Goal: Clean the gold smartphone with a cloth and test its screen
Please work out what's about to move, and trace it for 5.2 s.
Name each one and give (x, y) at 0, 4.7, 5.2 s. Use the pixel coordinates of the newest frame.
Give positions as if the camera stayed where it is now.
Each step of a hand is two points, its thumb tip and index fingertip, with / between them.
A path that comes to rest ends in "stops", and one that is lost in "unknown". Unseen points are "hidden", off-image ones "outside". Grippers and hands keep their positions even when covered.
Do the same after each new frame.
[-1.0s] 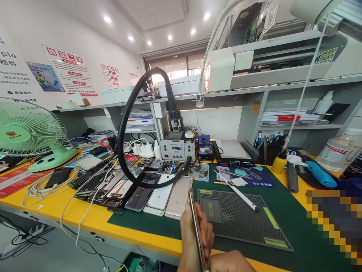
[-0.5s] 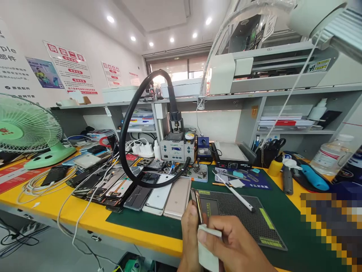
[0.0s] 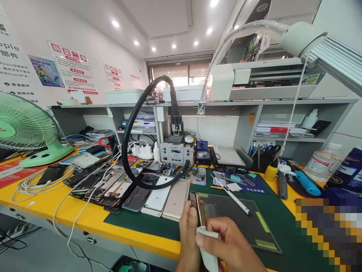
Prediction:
white cleaning cloth: (208, 250) hidden outside

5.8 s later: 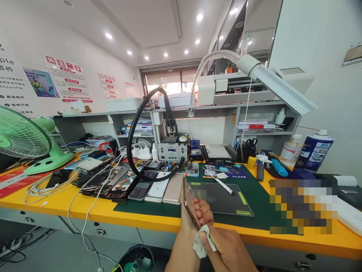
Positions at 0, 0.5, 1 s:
gold smartphone: (191, 207) (198, 210) (216, 198)
white cleaning cloth: (203, 241) (212, 251) (227, 212)
left hand: (191, 187)/(195, 203) (194, 188)/(202, 207) (213, 190)/(229, 196)
right hand: (201, 235)/(209, 254) (208, 244)/(220, 265) (223, 206)/(225, 218)

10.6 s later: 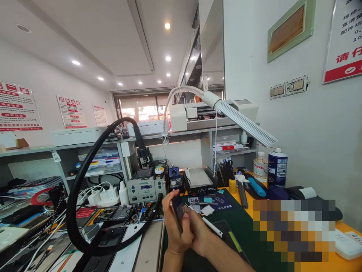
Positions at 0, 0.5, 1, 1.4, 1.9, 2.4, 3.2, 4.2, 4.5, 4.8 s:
gold smartphone: (178, 213) (158, 210) (161, 205) (163, 214) (165, 218) (166, 221) (175, 202) (167, 195) stops
white cleaning cloth: hidden (200, 200) (190, 207) (187, 230) (186, 236) (186, 242) (195, 213) (206, 218) (203, 225) (198, 230)
left hand: (184, 213)/(172, 196) (143, 208)/(144, 203) (135, 198)/(152, 190) (143, 194)/(163, 186) (147, 191)/(167, 186) (150, 191)/(168, 186) (166, 196)/(174, 187) (159, 196)/(160, 184) stops
right hand: (179, 204)/(174, 220) (190, 200)/(187, 210) (179, 207)/(184, 221) (175, 242)/(183, 238) (175, 258)/(178, 246) (177, 262)/(178, 252) (190, 225)/(198, 224) (198, 207)/(197, 210) (196, 213)/(194, 219) (189, 219)/(186, 227)

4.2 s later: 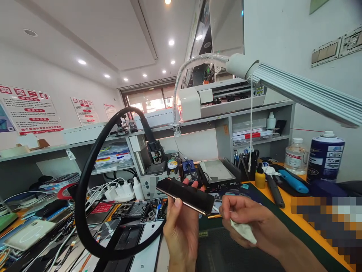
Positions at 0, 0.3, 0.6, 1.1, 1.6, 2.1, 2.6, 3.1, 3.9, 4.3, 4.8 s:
gold smartphone: (186, 196) (185, 197) (186, 198) (185, 201) (184, 203) (186, 208) (176, 210) (174, 210) stops
white cleaning cloth: (244, 231) (240, 241) (235, 249) (233, 253) (234, 256) (221, 259) (220, 253) (219, 251) (222, 245) stops
left hand: (177, 198)/(176, 182) (176, 198)/(177, 182) (177, 202)/(178, 182) (175, 207)/(178, 183) (174, 212)/(175, 181) (174, 194)/(189, 188) (163, 198)/(178, 191) (160, 202)/(175, 192) (158, 204)/(173, 195) stops
right hand: (230, 215)/(229, 219) (228, 224)/(224, 229) (221, 233)/(216, 240) (220, 237)/(214, 245) (219, 242)/(214, 251) (203, 246)/(200, 255) (205, 234)/(201, 243) (202, 229)/(208, 246) (204, 226)/(205, 239) (203, 224)/(203, 239) (202, 220)/(202, 238)

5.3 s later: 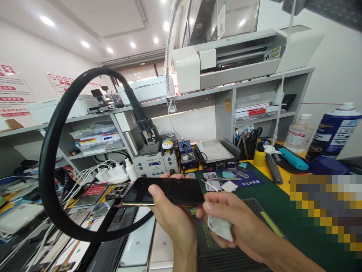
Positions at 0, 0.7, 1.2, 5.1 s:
white cleaning cloth: (220, 228) (221, 230) (222, 233) (211, 244)
left hand: (149, 188)/(166, 178) (149, 188)/(167, 176) (145, 191)/(167, 176) (139, 194)/(161, 175)
right hand: (201, 203)/(201, 220) (202, 204)/(201, 222) (203, 206)/(199, 225) (197, 209)/(189, 227)

